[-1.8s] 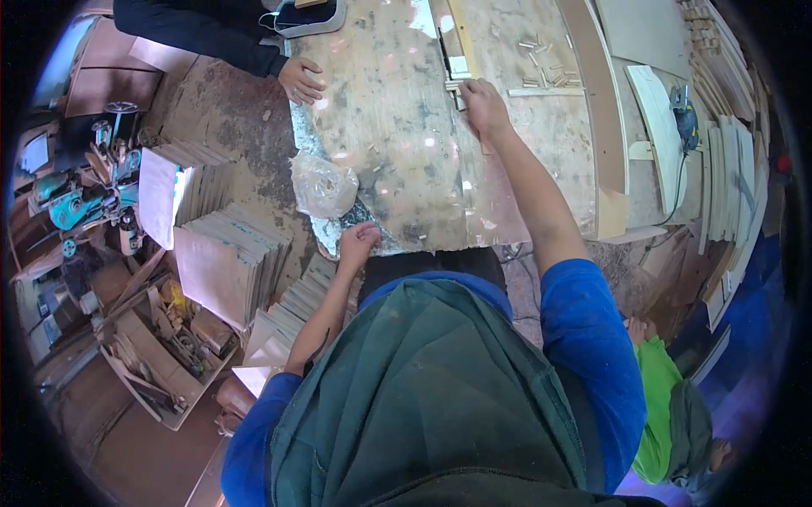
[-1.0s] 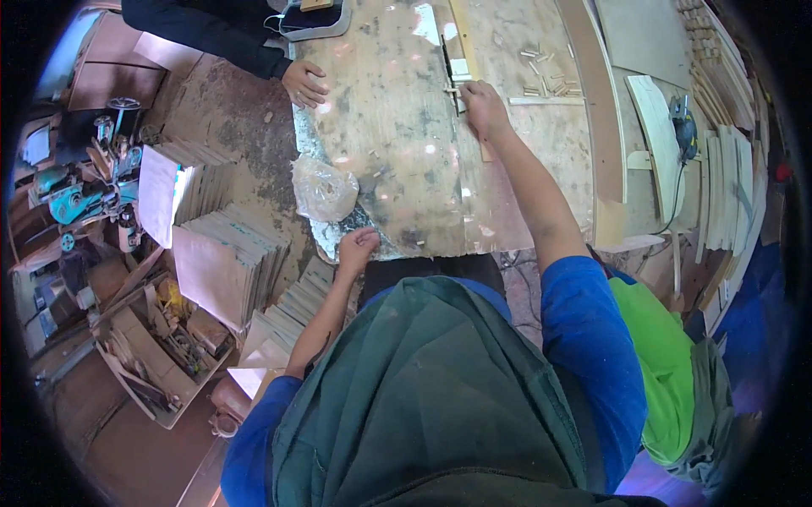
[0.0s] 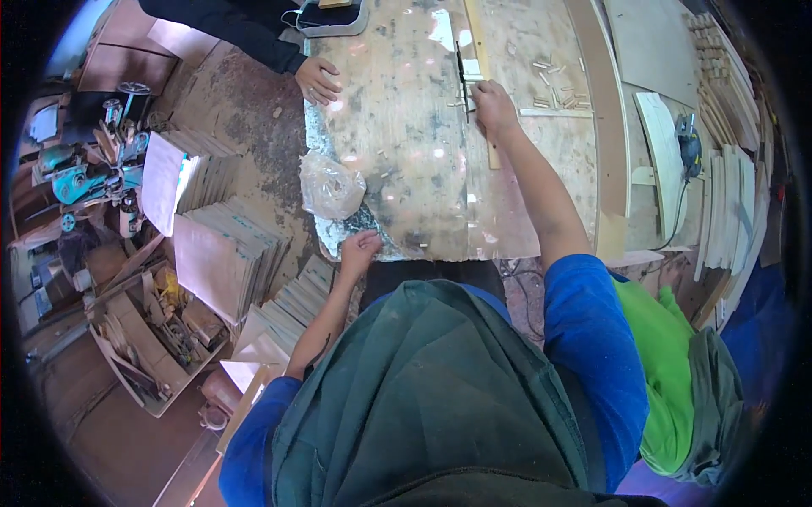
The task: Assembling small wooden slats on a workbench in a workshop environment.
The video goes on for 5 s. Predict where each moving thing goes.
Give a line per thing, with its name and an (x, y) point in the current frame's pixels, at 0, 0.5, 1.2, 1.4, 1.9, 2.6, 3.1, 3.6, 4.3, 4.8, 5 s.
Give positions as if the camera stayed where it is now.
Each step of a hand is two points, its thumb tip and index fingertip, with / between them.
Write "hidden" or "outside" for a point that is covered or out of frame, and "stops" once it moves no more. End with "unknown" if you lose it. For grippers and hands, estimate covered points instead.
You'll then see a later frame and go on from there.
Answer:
small pale wooden jig block: (472, 81) (475, 102) (538, 144) (551, 107) (525, 90) (422, 205) (417, 210) stops
clear plastic bag of wooden sticks: (332, 188) (332, 188) (332, 188) (332, 188) (332, 188) (332, 188) (339, 180) (355, 184) (357, 186) (358, 183) (351, 185)
thin wooden sticks: hidden hidden hidden hidden hidden hidden hidden hidden hidden (408, 181) (434, 185)
left hand: (379, 241)/(376, 233) (372, 239)/(371, 229) (537, 147)/(540, 141) (552, 109)/(558, 103) (533, 88)/(531, 88) (387, 225)/(377, 207) (347, 197)/(317, 171) (350, 186)/(347, 161) (348, 164)/(347, 157) (342, 164)/(332, 150) (350, 180)/(346, 163)
right hand: (482, 105)/(476, 98) (481, 122)/(479, 119) (548, 169)/(549, 150) (560, 132)/(566, 111) (522, 199)/(524, 186) (430, 214)/(436, 202) (355, 194)/(359, 185) (370, 188)/(372, 182) (377, 189)/(378, 183) (408, 182)/(406, 186) (440, 193)/(436, 183)

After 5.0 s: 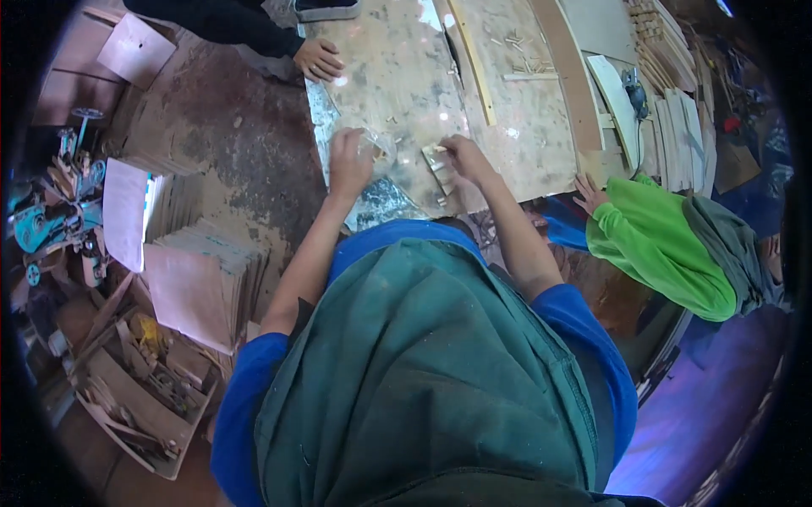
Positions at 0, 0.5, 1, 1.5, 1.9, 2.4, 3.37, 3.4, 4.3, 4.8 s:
thin wooden sticks: (438, 148) (440, 171) (417, 159) (436, 170) (451, 162) (439, 170) (433, 163) stops
left hand: (367, 148)/(362, 132) (427, 183)/(422, 168) (423, 196)/(415, 183) (411, 186)/(412, 180) (433, 180)/(431, 178) (434, 179)/(431, 177) (429, 167)/(422, 162) stops
right hand: (445, 155)/(440, 146) (450, 176)/(445, 168) (432, 162)/(422, 154) (458, 172)/(451, 162) (460, 166)/(458, 161) (451, 168)/(451, 166) (444, 168)/(445, 165) stops

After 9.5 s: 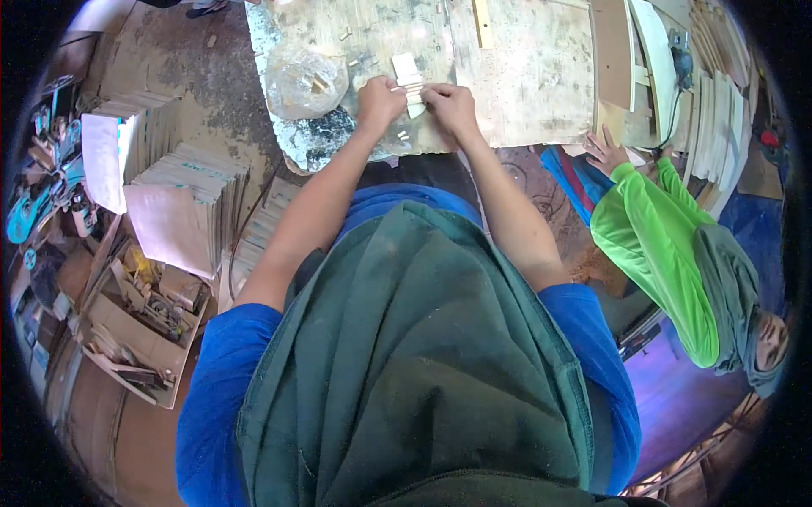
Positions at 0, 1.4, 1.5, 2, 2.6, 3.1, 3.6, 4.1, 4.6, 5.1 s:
small pale wooden jig block: (409, 84) (407, 83) (410, 84) (410, 81) (413, 76) (428, 66) (461, 35) (461, 12) outside outside
thin wooden sticks: (410, 87) (406, 88) (410, 87) (408, 85) (411, 82) (426, 70) (453, 41) (454, 17) outside outside
left hand: (399, 89)/(394, 93) (402, 92)/(395, 90) (406, 92)/(398, 88) (401, 88)/(394, 89) (406, 82)/(401, 80) (421, 71)/(418, 70) (402, 94)/(393, 87) (386, 123)/(377, 114) (380, 125)/(372, 115) (404, 144)/(394, 144)
right hand: (425, 94)/(425, 95) (415, 99)/(420, 95) (416, 94)/(423, 90) (416, 85)/(427, 90) (423, 109)/(415, 88) (437, 93)/(430, 78) (467, 64)/(463, 45) (473, 42)/(463, 22) (468, 18)/(461, 5) (464, 3)/outside

